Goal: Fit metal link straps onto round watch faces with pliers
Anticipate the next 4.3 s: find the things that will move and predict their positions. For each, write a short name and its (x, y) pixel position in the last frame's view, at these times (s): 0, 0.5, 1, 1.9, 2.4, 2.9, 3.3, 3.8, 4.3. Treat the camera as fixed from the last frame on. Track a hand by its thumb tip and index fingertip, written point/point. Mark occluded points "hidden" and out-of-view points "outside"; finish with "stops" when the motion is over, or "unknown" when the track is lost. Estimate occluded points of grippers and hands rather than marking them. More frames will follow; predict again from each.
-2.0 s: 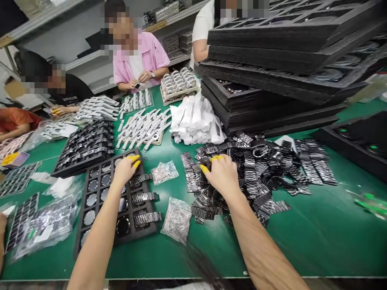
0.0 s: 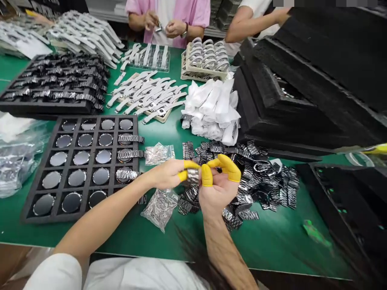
round black watch face: (126, 124) (126, 124) (126, 124) (126, 124) (126, 124) (125, 126) (124, 123) (166, 158) (169, 164)
black metal link strap: (193, 175) (163, 147) (164, 147) (181, 161) (172, 174) (163, 173) (171, 182) (168, 173) (166, 177)
left hand: (191, 174)/(202, 171) (167, 139)/(172, 139) (168, 138)/(173, 138) (185, 163)/(187, 159) (177, 146)/(185, 179) (127, 127)/(125, 126) (127, 121)/(125, 119) (163, 165)/(175, 157) (161, 166)/(178, 160)
right hand: (205, 164)/(217, 155) (166, 195)/(161, 194) unknown

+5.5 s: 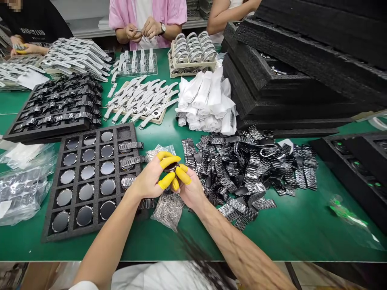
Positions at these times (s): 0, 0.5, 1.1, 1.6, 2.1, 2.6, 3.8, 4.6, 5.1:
round black watch face: (170, 166) (133, 149) (143, 153) (164, 164) (166, 167) (164, 165) (170, 163) (172, 166) (165, 164)
black metal link strap: (171, 179) (148, 173) (145, 167) (171, 158) (173, 164) (171, 176) (174, 173) (173, 180) (175, 168)
left hand: (173, 173)/(180, 162) (149, 149)/(138, 146) (158, 150)/(155, 146) (165, 168)/(169, 151) (166, 172)/(175, 156) (173, 169)/(175, 162) (170, 173)/(183, 158) (166, 163)/(177, 159) (168, 169)/(169, 160)
right hand: (178, 167)/(174, 174) (164, 176)/(163, 172) (170, 182)/(169, 181) (180, 163)/(184, 164) (179, 163)/(186, 161) (188, 165)/(184, 166) (176, 166)/(174, 174) (183, 163)/(176, 169) (168, 172)/(167, 171)

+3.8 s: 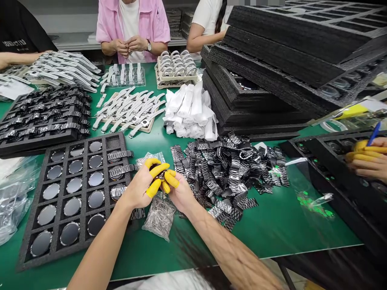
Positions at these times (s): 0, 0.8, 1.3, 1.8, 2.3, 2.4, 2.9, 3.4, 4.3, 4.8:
round black watch face: (158, 171) (159, 174) (152, 171) (157, 168) (112, 134) (111, 134) (110, 140) (115, 141) (113, 144) (113, 144)
black metal link strap: (162, 180) (161, 187) (163, 175) (160, 169) (122, 134) (119, 132) (120, 138) (123, 139) stops
black metal link strap: hidden hidden hidden hidden hidden hidden hidden (198, 159) (162, 165) (131, 170)
left hand: (159, 180)/(171, 166) (155, 171)/(165, 166) (157, 177)/(157, 168) (146, 164)/(154, 149) (117, 129)/(111, 123) (115, 128)/(110, 124) (113, 133)/(108, 130) (120, 142)/(116, 137) (181, 192)/(183, 168) (129, 155)/(145, 160)
right hand: (165, 173)/(164, 181) (171, 170)/(165, 176) (157, 180)/(157, 178) (169, 178)/(165, 173) (197, 158)/(195, 154) stops

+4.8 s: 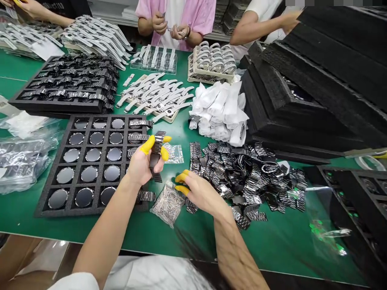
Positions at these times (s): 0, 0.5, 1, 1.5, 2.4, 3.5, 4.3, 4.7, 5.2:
round black watch face: (109, 196) (109, 196) (109, 196) (109, 196) hidden (104, 196) (182, 163) (182, 164) (184, 167)
black metal link strap: (157, 151) (159, 155) (179, 171) (183, 166) (214, 163) (220, 175) (184, 177) (184, 176) (188, 179)
left hand: (159, 135)/(173, 144) (159, 135)/(169, 145) (194, 160)/(191, 157) (193, 160)/(191, 157) (144, 182)/(146, 172) (111, 182)/(112, 177) (171, 167)/(194, 157) (171, 168)/(193, 158) (186, 170)/(200, 160)
right hand: (178, 184)/(177, 182) (180, 176)/(181, 179) (200, 166)/(201, 164) (201, 163)/(200, 165) (233, 160)/(223, 159) (228, 160)/(213, 169) (186, 168)/(184, 177) (186, 166)/(182, 176) (194, 163)/(188, 175)

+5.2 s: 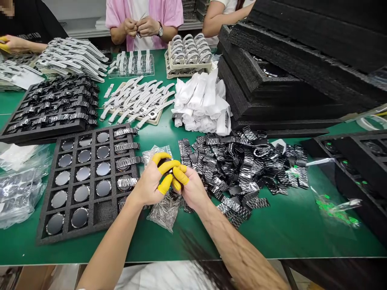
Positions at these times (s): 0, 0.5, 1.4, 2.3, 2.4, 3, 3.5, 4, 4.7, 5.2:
round black watch face: (169, 172) (167, 171) (147, 158) (144, 158) (144, 158) (163, 168) (163, 169) (161, 171) (164, 169) (163, 169)
black metal link strap: (172, 184) (171, 185) (155, 170) (151, 169) (151, 168) (171, 163) (172, 164) (168, 172) (167, 175) (167, 176)
left hand: (170, 175)/(182, 163) (171, 176)/(178, 164) (161, 157)/(155, 157) (159, 158)/(153, 148) (159, 159)/(154, 148) (159, 171)/(169, 156) (157, 172)/(169, 156) (175, 178)/(175, 166) (155, 174)/(174, 160) (155, 174)/(174, 160)
right hand: (174, 168)/(174, 179) (175, 168)/(172, 178) (166, 179)/(170, 163) (166, 184)/(165, 189) (165, 180)/(166, 184) (177, 162)/(180, 168) (176, 165)/(181, 170) (176, 168)/(175, 163) (166, 176)/(167, 182) (167, 174)/(168, 181)

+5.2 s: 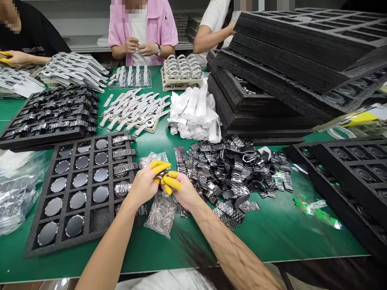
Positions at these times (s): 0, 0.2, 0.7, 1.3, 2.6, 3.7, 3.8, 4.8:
round black watch face: (161, 173) (162, 171) (164, 174) (165, 173) (166, 174) (99, 220) stops
black metal link strap: (164, 180) (165, 179) (168, 181) (169, 180) (173, 176) (111, 215) (112, 215) (106, 216)
left hand: (153, 179)/(171, 166) (154, 178)/(170, 163) (166, 178)/(175, 170) (167, 177)/(174, 167) (149, 187)/(149, 162) (99, 221)/(99, 206) (100, 222)/(101, 207) (155, 173)/(163, 167)
right hand: (165, 178)/(166, 185) (167, 173)/(167, 180) (167, 174)/(168, 180) (168, 173)/(170, 179) (181, 182)/(172, 179) (170, 174)/(167, 168) (180, 168)/(178, 160) (185, 182)/(182, 180)

